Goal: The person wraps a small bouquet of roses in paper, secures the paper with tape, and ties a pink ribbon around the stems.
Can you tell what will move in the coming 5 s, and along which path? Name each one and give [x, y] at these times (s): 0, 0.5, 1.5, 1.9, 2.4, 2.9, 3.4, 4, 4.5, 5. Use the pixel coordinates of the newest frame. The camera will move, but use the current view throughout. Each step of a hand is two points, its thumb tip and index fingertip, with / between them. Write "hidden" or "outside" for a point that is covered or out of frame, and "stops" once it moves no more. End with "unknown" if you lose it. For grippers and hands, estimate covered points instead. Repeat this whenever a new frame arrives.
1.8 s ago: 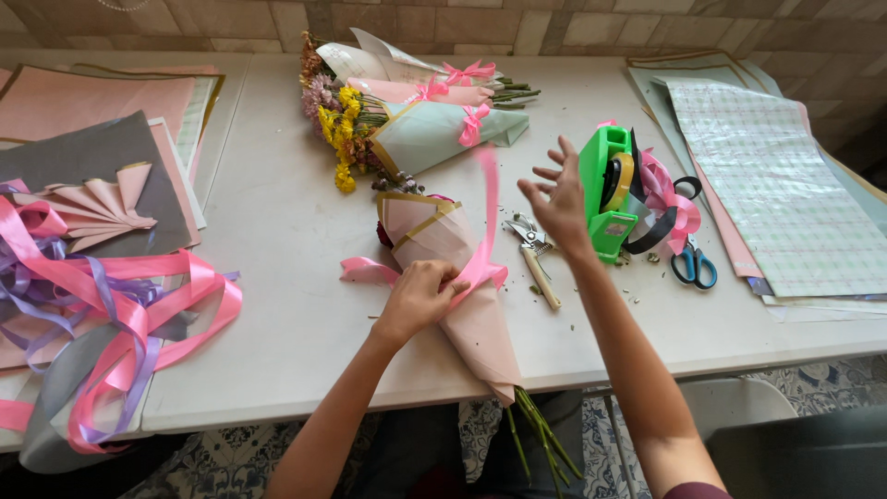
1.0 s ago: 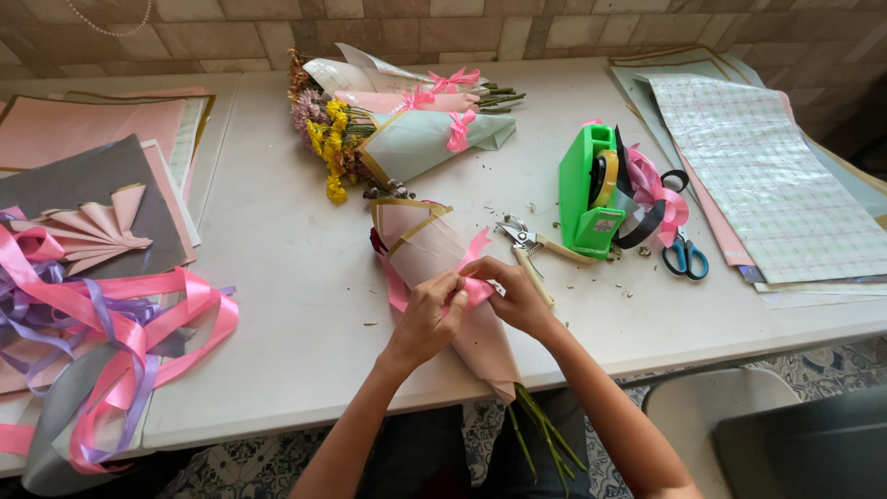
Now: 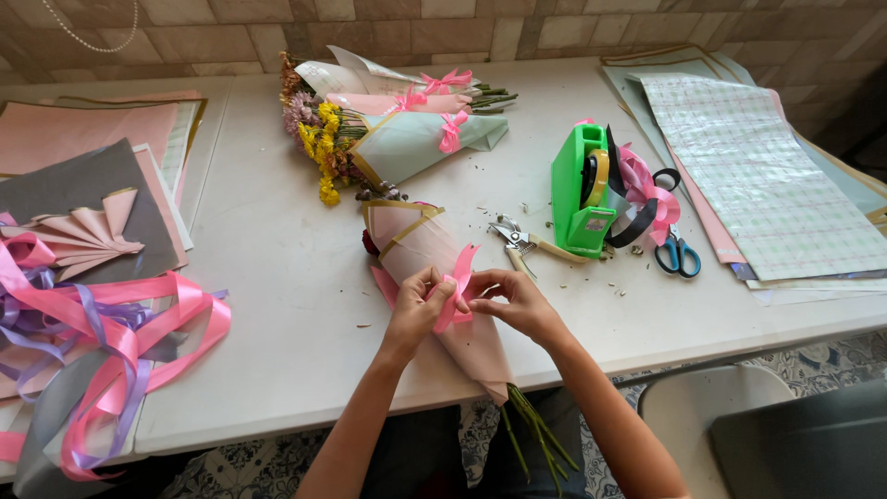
pink satin ribbon: [455, 294] [456, 291] [461, 300] [461, 306] [461, 311] [462, 312] [456, 318] [449, 322] [462, 315] [468, 309]
left hand: [463, 277]/[456, 298] [455, 271]/[455, 290] [449, 307]/[437, 318] [444, 316]/[440, 318] [421, 326]/[451, 314] [416, 336]/[448, 327] [421, 339]/[448, 320] [417, 344]/[409, 344] [473, 319]/[474, 316] [466, 308]/[471, 305]
right hand: [462, 308]/[461, 287] [447, 323]/[450, 325] [489, 308]/[488, 301] [492, 293]/[490, 294] [504, 292]/[506, 293] [511, 306]/[513, 304] [455, 321]/[449, 316] [465, 308]/[463, 314] [467, 306]/[464, 311] [465, 301]/[460, 303]

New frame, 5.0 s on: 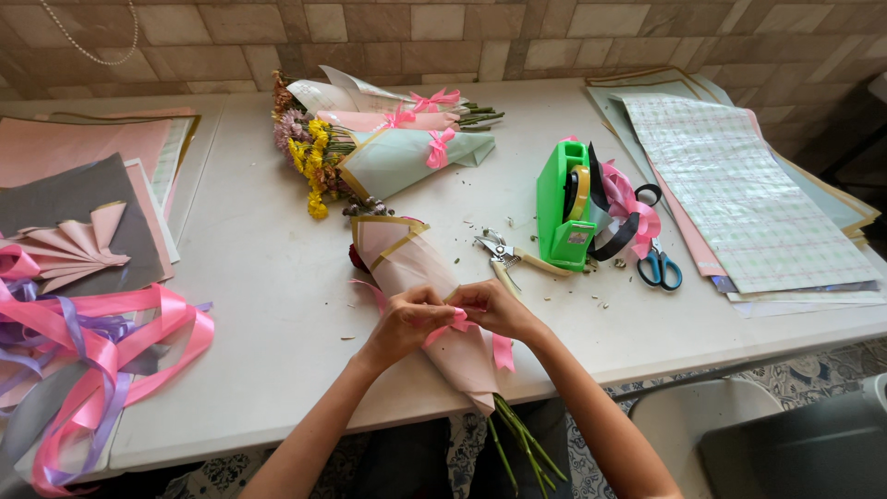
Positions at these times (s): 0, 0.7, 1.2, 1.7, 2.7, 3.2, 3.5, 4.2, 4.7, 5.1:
left hand: [452, 320]/[457, 317] [456, 320]/[470, 317] [460, 317]/[476, 317] [449, 320]/[461, 318] [449, 305]/[439, 302] [448, 322]/[434, 324] [440, 325]/[435, 333] [445, 319]/[433, 328] [446, 314]/[442, 314] [442, 319]/[441, 316]
right hand: [452, 313]/[446, 315] [452, 311]/[445, 312] [450, 314]/[447, 314] [456, 304]/[452, 299] [444, 310]/[444, 297] [462, 291]/[458, 290] [449, 299]/[448, 306] [454, 338]/[459, 332] [451, 320]/[451, 310] [465, 319]/[458, 326]

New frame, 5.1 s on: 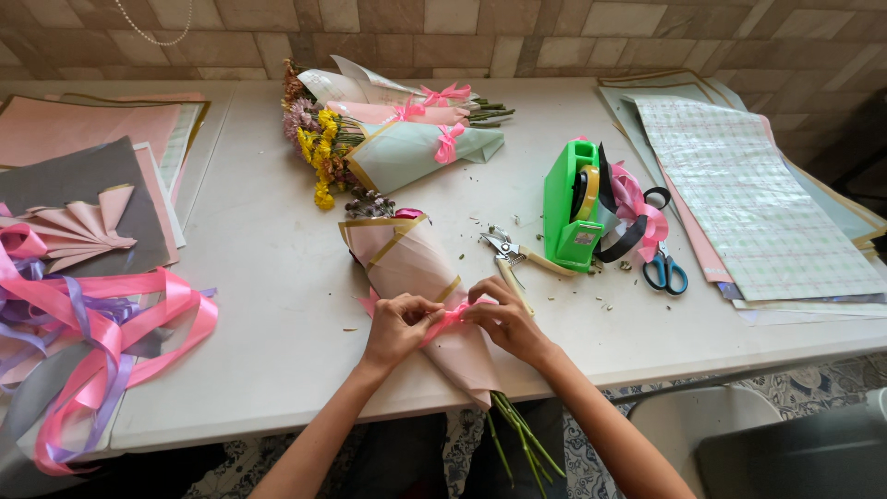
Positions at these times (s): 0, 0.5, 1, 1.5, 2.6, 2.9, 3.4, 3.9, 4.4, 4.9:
rose bouquet wrapped in pink paper: [425, 306] [425, 306] [425, 306] [433, 309] [462, 283] [473, 283] [475, 286] [478, 288] [482, 297] [492, 301]
pink satin ribbon: [453, 316] [455, 323] [451, 327] [449, 321] [472, 340] [482, 345] [468, 349] [467, 348] [482, 361] [506, 367]
left hand: [444, 313]/[443, 309] [432, 322]/[430, 319] [425, 323]/[421, 325] [402, 294]/[364, 294] [459, 294]/[434, 247] [475, 305]/[452, 262] [468, 313]/[458, 273] [465, 310]/[462, 271] [489, 315]/[465, 273] [510, 330]/[471, 283]
right hand: [467, 313]/[460, 320] [496, 315]/[486, 318] [504, 317]/[494, 317] [483, 346]/[503, 312] [472, 339]/[485, 295] [483, 346]/[491, 306] [465, 350]/[499, 312] [467, 352]/[505, 319] [476, 354]/[505, 302] [475, 355]/[503, 305]

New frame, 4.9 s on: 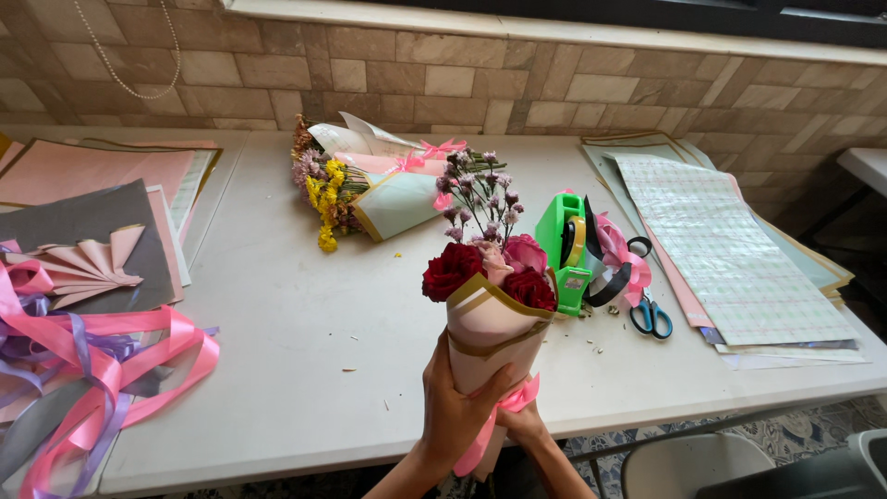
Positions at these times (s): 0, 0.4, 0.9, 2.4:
rose bouquet wrapped in pink paper: [492, 340] [491, 341] [486, 350] [406, 267]
pink satin ribbon: [504, 405] [497, 406] [477, 410] [461, 291]
left hand: [510, 367]/[473, 322] [504, 366]/[475, 327] [478, 374]/[463, 336] [368, 281]/[373, 267]
right hand: [474, 394]/[501, 345] [479, 403]/[504, 354] [475, 410]/[506, 377] [519, 316]/[506, 303]

